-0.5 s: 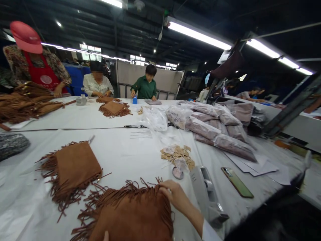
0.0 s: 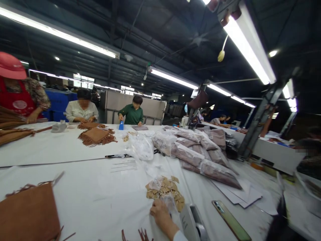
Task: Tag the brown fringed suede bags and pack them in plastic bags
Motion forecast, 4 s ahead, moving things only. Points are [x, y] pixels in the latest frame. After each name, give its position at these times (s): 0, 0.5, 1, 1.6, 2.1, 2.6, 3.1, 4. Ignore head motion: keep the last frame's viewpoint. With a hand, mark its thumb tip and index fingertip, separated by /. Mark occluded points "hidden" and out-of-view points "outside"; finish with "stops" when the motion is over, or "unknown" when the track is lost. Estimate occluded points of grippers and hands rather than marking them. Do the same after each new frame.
brown fringed suede bag: [135, 237] outside outside stops
right hand: [154, 211]/[151, 215] [134, 237]/outside outside outside outside outside outside outside

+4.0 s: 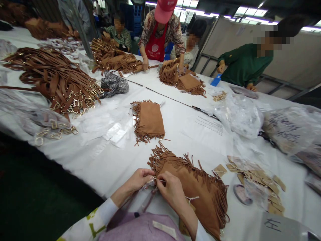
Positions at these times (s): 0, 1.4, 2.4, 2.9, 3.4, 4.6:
kraft hang tag with string: [191, 209] hidden [161, 177] [155, 172] [156, 173] hidden
kraft hang tag with string: [184, 227] [184, 227] [184, 227] [168, 203] [287, 204] hidden
left hand: [156, 177]/[156, 176] [160, 171]/[158, 175] [155, 170]/[156, 164] [155, 171]/[157, 168] [156, 175]/[155, 167] [154, 175]/[156, 165]
right hand: [159, 179]/[157, 182] [162, 170]/[160, 174] [165, 188]/[163, 173] [175, 203]/[175, 190] [282, 204]/[284, 202] [158, 174]/[153, 175]

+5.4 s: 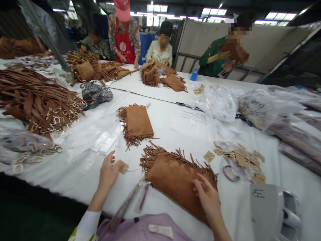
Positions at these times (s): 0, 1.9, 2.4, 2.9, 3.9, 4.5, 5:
brown fringed suede bag: [178, 183] [168, 173] [163, 197] [166, 195] hidden [178, 190] [178, 172]
kraft hang tag with string: [122, 167] [125, 165] [123, 169] [125, 173] hidden hidden [170, 166]
left hand: [120, 159]/[117, 153] [137, 166]/[145, 172] [133, 189]/[139, 187] [140, 183]/[140, 178] unknown

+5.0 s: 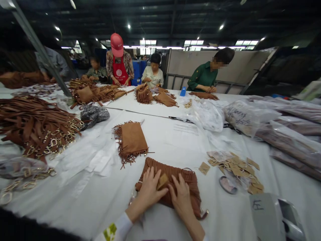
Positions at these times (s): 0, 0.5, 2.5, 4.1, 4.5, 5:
kraft hang tag with string: [162, 181] [159, 183] [162, 185] [166, 192] stops
translucent tissue paper piece: [238, 181] [238, 181] [247, 184] [168, 188] [169, 189] [167, 185]
left hand: [165, 188]/[160, 170] [148, 180]/[153, 165] [158, 203]/[162, 188] [164, 192]/[165, 194] [164, 191]/[165, 192] unknown
right hand: [172, 185]/[172, 176] [162, 191]/[160, 176] [236, 178]/[233, 181] [184, 182]/[181, 179] [187, 173]/[185, 167] [190, 196]/[183, 192]

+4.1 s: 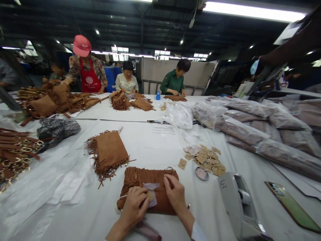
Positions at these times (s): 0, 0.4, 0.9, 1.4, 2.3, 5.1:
brown fringed suede bag: [149, 192] [155, 192] [154, 188] [157, 182] [152, 189] [152, 189]
kraft hang tag with string: [149, 197] [151, 195] [149, 192] [148, 190] stops
translucent tissue paper piece: [151, 192] [153, 190] [151, 185] [150, 181] stops
clear plastic bag with printed text: [162, 136] [162, 136] [162, 136] [162, 136] [162, 134] [150, 155]
right hand: [164, 181]/[162, 178] [167, 171]/[165, 166] [172, 193]/[166, 191] [191, 171]/[190, 168] [164, 143]/[164, 144] [177, 172]/[178, 175]

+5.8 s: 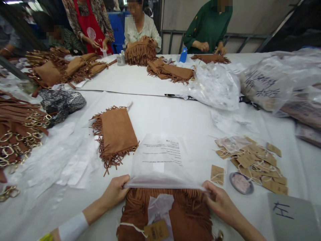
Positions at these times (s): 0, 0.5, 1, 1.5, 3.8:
brown fringed suede bag: [166, 218] [166, 218] [166, 218] [166, 218] [163, 239]
translucent tissue paper piece: [160, 210] [160, 210] [160, 210] [160, 210] [153, 233]
clear plastic bag with printed text: [163, 163] [164, 166] [164, 175] [160, 180] [164, 227]
left hand: [130, 184]/[125, 188] [134, 182]/[134, 179] [130, 197]/[128, 204] [118, 205]/[119, 209] [114, 226]/[113, 232]
right hand: [201, 193]/[208, 197] [197, 195]/[205, 201] [202, 209]/[209, 217] outside/[209, 232] unknown

